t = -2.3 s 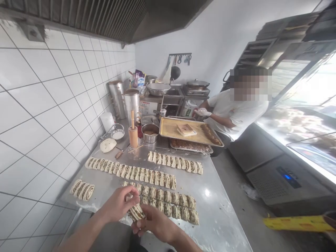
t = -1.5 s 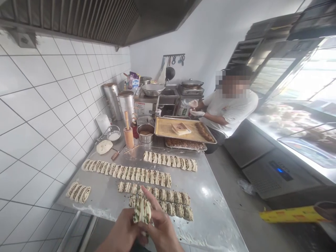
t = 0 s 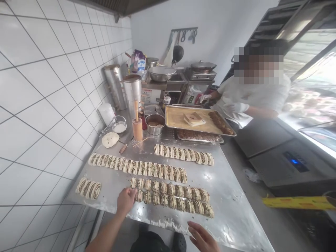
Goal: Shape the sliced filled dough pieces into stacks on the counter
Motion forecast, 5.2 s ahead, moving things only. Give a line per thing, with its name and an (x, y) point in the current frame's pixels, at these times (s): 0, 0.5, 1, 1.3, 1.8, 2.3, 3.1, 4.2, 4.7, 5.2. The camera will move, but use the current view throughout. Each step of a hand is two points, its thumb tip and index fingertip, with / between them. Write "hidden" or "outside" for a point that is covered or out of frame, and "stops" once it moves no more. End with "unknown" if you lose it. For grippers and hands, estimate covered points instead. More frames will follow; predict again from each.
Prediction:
striped filled dough piece: (96, 190) (94, 189) (128, 200) (161, 231) outside (173, 241) (133, 206) (132, 196) stops
striped filled dough piece: (90, 188) (90, 188) (90, 188) (90, 188) (90, 188) (90, 188) (90, 188) (93, 188) (111, 199) outside
left hand: (132, 189)/(130, 189) (98, 196)/(103, 188) (134, 197)/(130, 195) (156, 230)/(161, 216) (169, 244)/(184, 229) outside (142, 204)/(137, 199) (91, 193)/(97, 188) (110, 192)/(109, 192) outside/(152, 237)

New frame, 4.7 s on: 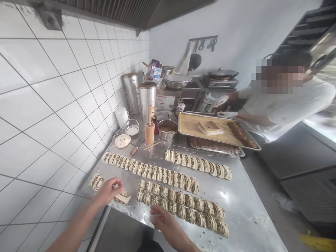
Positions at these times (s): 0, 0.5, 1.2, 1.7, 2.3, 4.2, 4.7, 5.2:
striped filled dough piece: (122, 195) (164, 250) (179, 246) outside outside (226, 251) stops
striped filled dough piece: (99, 183) (99, 183) (99, 183) (99, 183) (99, 183) (128, 194) (161, 247) outside
left hand: (123, 187)/(121, 187) (141, 240)/(163, 228) outside outside/(196, 243) outside (122, 181)/(122, 184) (153, 240)/(173, 232) outside
right hand: (151, 217)/(150, 209) outside outside outside outside (134, 207)/(139, 195) outside outside

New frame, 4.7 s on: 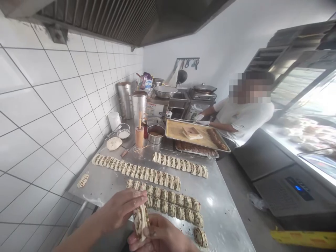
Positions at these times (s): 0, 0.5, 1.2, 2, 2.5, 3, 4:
striped filled dough piece: (141, 220) (155, 227) (172, 234) (191, 233) stops
striped filled dough piece: (83, 181) (83, 181) (83, 181) (83, 181) (85, 176) (133, 196) (155, 222)
left hand: (134, 208)/(147, 198) (168, 251)/(169, 242) (188, 239)/(179, 228) (169, 214)/(167, 209) (94, 167)/(91, 167) (126, 183)/(126, 184) unknown
right hand: (144, 232)/(135, 232) (165, 233)/(154, 235) outside/(213, 251) unknown

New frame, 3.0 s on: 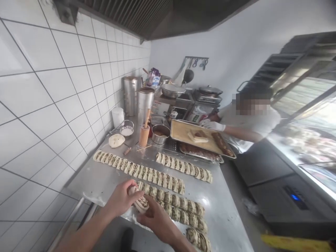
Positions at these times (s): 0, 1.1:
striped filled dough piece: (140, 201) (165, 234)
right hand: (138, 219)/(141, 204) outside/(181, 248)

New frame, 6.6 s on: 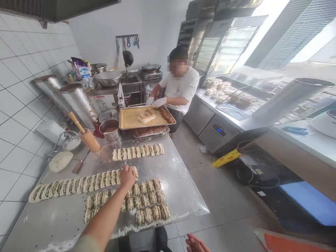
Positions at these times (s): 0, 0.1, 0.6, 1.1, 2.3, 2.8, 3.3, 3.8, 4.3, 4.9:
striped filled dough piece: (133, 173) (133, 174) (144, 207) outside (124, 222) (131, 219) stops
striped filled dough piece: (128, 175) (128, 175) (128, 175) (128, 175) (128, 175) (128, 175) (128, 173) (121, 244) outside outside
left hand: (135, 173)/(134, 172) (138, 169)/(136, 167) (143, 194)/(143, 189) outside/(127, 241) (130, 219)/(125, 218) (128, 195)/(129, 197) (133, 175)/(132, 171) (107, 251)/(124, 228) outside outside/(109, 248)

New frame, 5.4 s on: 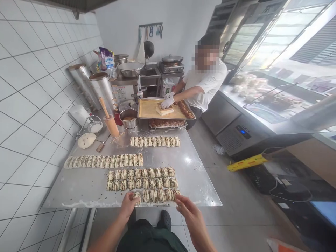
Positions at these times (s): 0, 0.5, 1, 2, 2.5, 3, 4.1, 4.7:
striped filled dough piece: (140, 160) (140, 160) (143, 158) (147, 213) (145, 215) (127, 197) (133, 192) hidden
striped filled dough piece: (135, 160) (135, 160) (135, 160) (135, 160) (135, 160) (135, 160) (138, 161) (141, 215)
left hand: (139, 196)/(135, 193) (139, 173)/(139, 173) (148, 158)/(146, 156) (157, 227)/(160, 231) (147, 216)/(147, 201) (134, 193)/(130, 193) (141, 158)/(141, 156) (130, 207)/(145, 196)
right hand: (177, 198)/(175, 197) (184, 201)/(180, 202) (179, 200)/(174, 201) (144, 221)/(142, 230) (149, 220)/(142, 219) (171, 195)/(168, 195) (167, 194)/(164, 194) (145, 240)/(135, 229)

